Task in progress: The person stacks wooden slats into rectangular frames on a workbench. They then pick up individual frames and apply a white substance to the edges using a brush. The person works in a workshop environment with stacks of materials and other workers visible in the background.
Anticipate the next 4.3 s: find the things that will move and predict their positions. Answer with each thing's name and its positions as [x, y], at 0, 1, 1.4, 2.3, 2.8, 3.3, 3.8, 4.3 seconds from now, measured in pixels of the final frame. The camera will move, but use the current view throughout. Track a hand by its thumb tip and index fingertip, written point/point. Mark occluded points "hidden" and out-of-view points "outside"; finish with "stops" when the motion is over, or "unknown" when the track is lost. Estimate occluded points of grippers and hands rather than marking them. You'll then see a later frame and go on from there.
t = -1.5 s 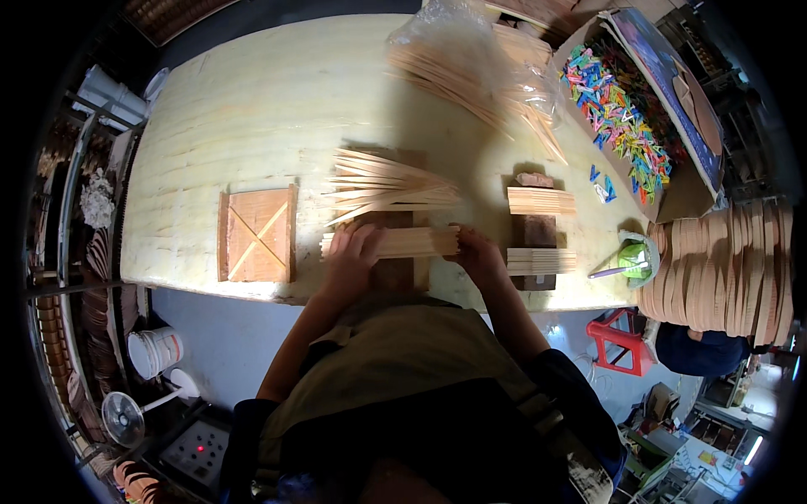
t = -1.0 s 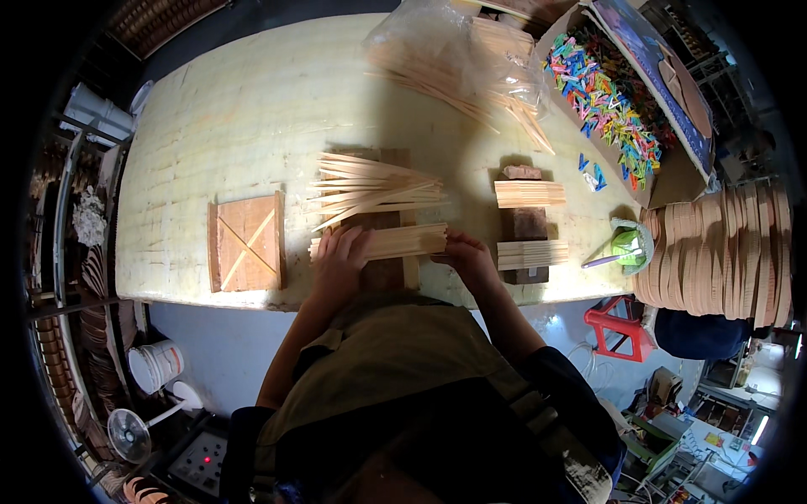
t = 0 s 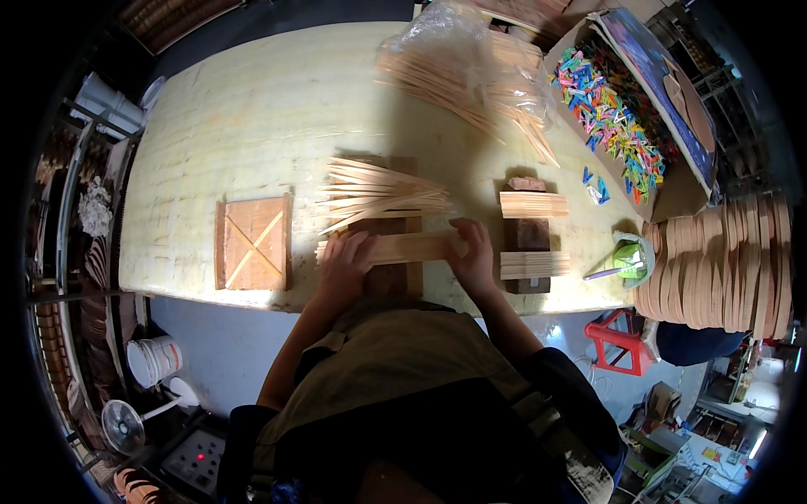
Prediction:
left hand: [367, 267]/[375, 238] [315, 238]/[313, 218] [369, 214]/[368, 203] [372, 229]/[372, 224] [370, 227]/[375, 223] stops
right hand: [443, 245]/[447, 227] [460, 227]/[458, 210] [440, 212]/[437, 220] [448, 200]/[435, 207] [443, 206]/[434, 211] [441, 202]/[435, 203] [440, 201]/[435, 203] [442, 195]/[438, 200]

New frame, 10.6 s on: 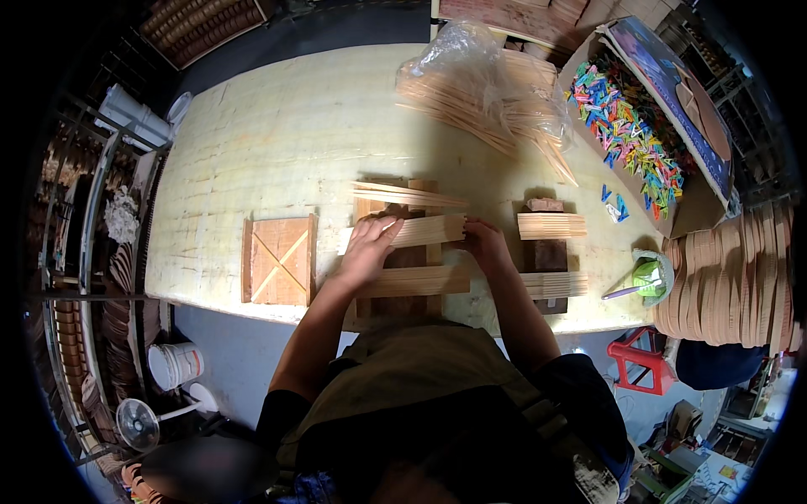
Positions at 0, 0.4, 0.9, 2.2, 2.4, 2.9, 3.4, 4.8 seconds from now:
flat bundle of wooden slats: [407, 281] [407, 281] [407, 281] [407, 281] [406, 282] [400, 280] [416, 278] [592, 273]
purple and white toothbrush: [625, 291] [625, 291] [625, 291] [625, 291] [625, 291] [625, 291] [625, 291] [659, 295]
left hand: [389, 250]/[402, 222] [389, 249]/[402, 223] [387, 248]/[401, 223] [332, 221]/[322, 201] [402, 299]/[401, 257] [405, 298]/[406, 266] [406, 295]/[411, 267] [584, 267]/[587, 276]
right hand: [468, 224]/[458, 221] [468, 220]/[460, 217] [402, 206]/[409, 188] [500, 203]/[491, 187] [518, 237]/[512, 216] [431, 304]/[458, 264] [491, 291]/[522, 260] [656, 303]/[658, 295]

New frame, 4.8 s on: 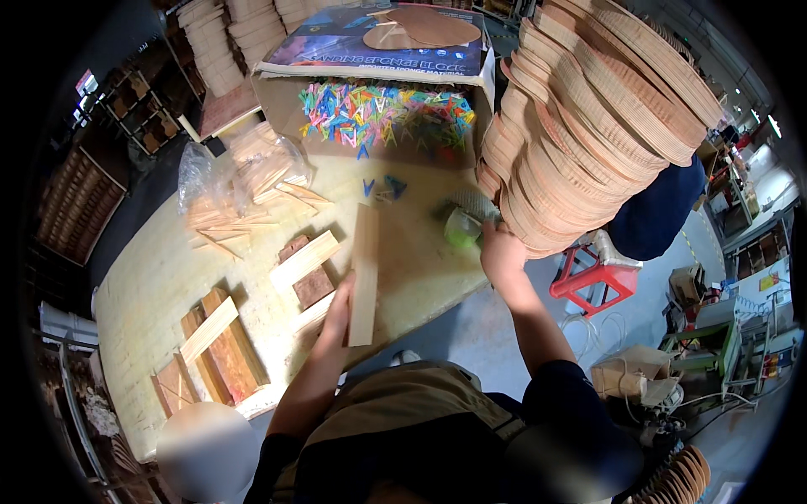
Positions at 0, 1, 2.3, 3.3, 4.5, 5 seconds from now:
flat bundle of wooden slats: [364, 275] [417, 259] [413, 269] [406, 268] [396, 272] [386, 276]
purple and white toothbrush: [483, 231] [441, 259] [480, 235] [463, 240] [427, 252] [424, 259]
left hand: [350, 275]/[370, 278] [402, 246]/[431, 252] [403, 256]/[428, 262] [392, 256]/[425, 260] [377, 265]/[412, 272] [365, 271]/[403, 276]
right hand: [492, 239]/[489, 229] [468, 275]/[464, 264] [486, 239]/[485, 241] [469, 258]/[468, 251] [453, 267]/[453, 258] [456, 267]/[454, 258]

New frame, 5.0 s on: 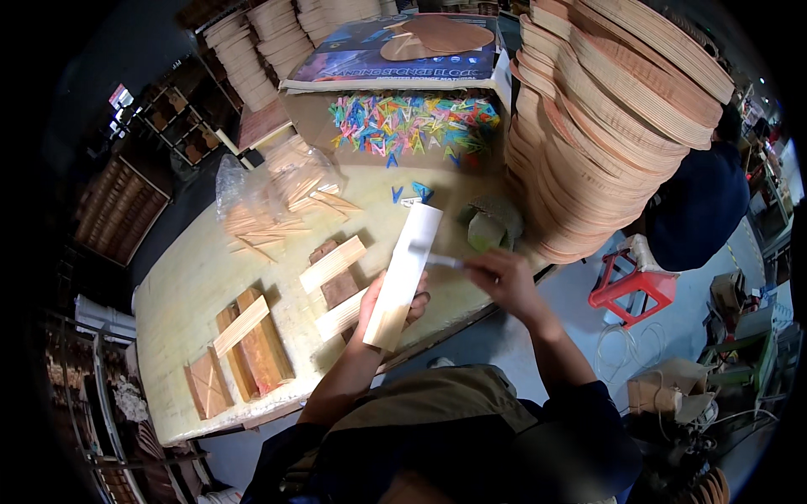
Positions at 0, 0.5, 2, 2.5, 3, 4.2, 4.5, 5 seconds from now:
flat bundle of wooden slats: [403, 276] [399, 277] [387, 252] [394, 255] [394, 257] [399, 274] stops
purple and white toothbrush: [445, 261] [501, 233] [415, 293] [419, 294] [419, 273] [465, 214] [444, 255] [447, 224]
left hand: [385, 271]/[423, 277] [387, 274]/[420, 276] [378, 242]/[407, 239] [381, 245]/[414, 245] [380, 247]/[413, 247] [382, 264]/[422, 268] [379, 272]/[418, 274] [379, 270]/[417, 273]
right hand: [475, 269]/[473, 260] [508, 235]/[513, 235] [447, 297]/[442, 288] [450, 300]/[445, 291] [447, 287]/[444, 275] [481, 240]/[480, 230] [473, 257]/[468, 250] [471, 244]/[471, 231]

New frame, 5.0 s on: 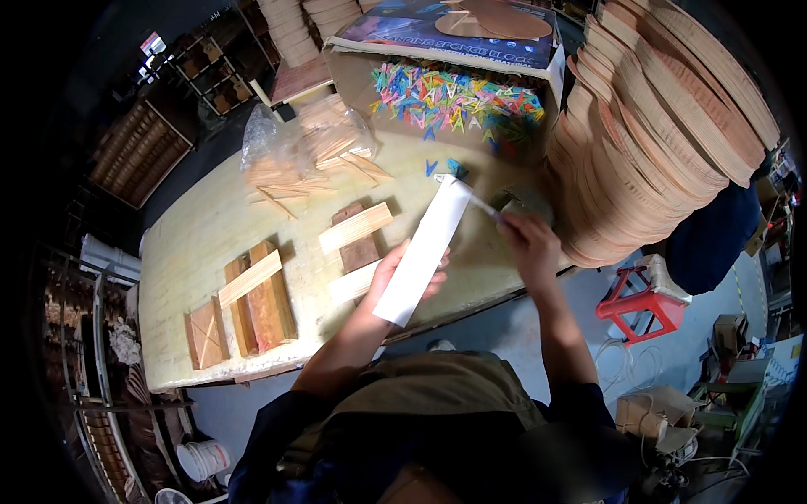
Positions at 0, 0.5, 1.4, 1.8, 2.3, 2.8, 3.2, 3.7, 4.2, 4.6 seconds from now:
flat bundle of wooden slats: [424, 251] [414, 241] [416, 248] [410, 250] [323, 250] [189, 325] [200, 320] stops
flat bundle of wooden slats: [250, 278] [250, 278] [250, 278] [250, 278] [250, 278] [250, 278] [250, 278] [250, 278] [262, 279] [260, 259]
purple and white toothbrush: [483, 205] [446, 235] [498, 184] [498, 186] [355, 318] [415, 232] [376, 239] [387, 251] [411, 261] [526, 230]
left hand: [407, 240]/[445, 250] [397, 230]/[437, 235] [395, 240]/[438, 251] [392, 243]/[435, 251] [328, 240]/[361, 235] [201, 329]/[206, 311] [210, 328]/[212, 317] [212, 331]/[212, 333] [264, 287]/[260, 272] [254, 279]/[251, 266]
right hand: [503, 230]/[505, 218] [467, 259]/[463, 246] [515, 209]/[515, 201] [511, 213]/[511, 206] [394, 308]/[386, 304] [426, 258]/[422, 253] [388, 263]/[387, 259] [396, 275]/[396, 271] [417, 289]/[417, 284] [530, 249]/[535, 250]

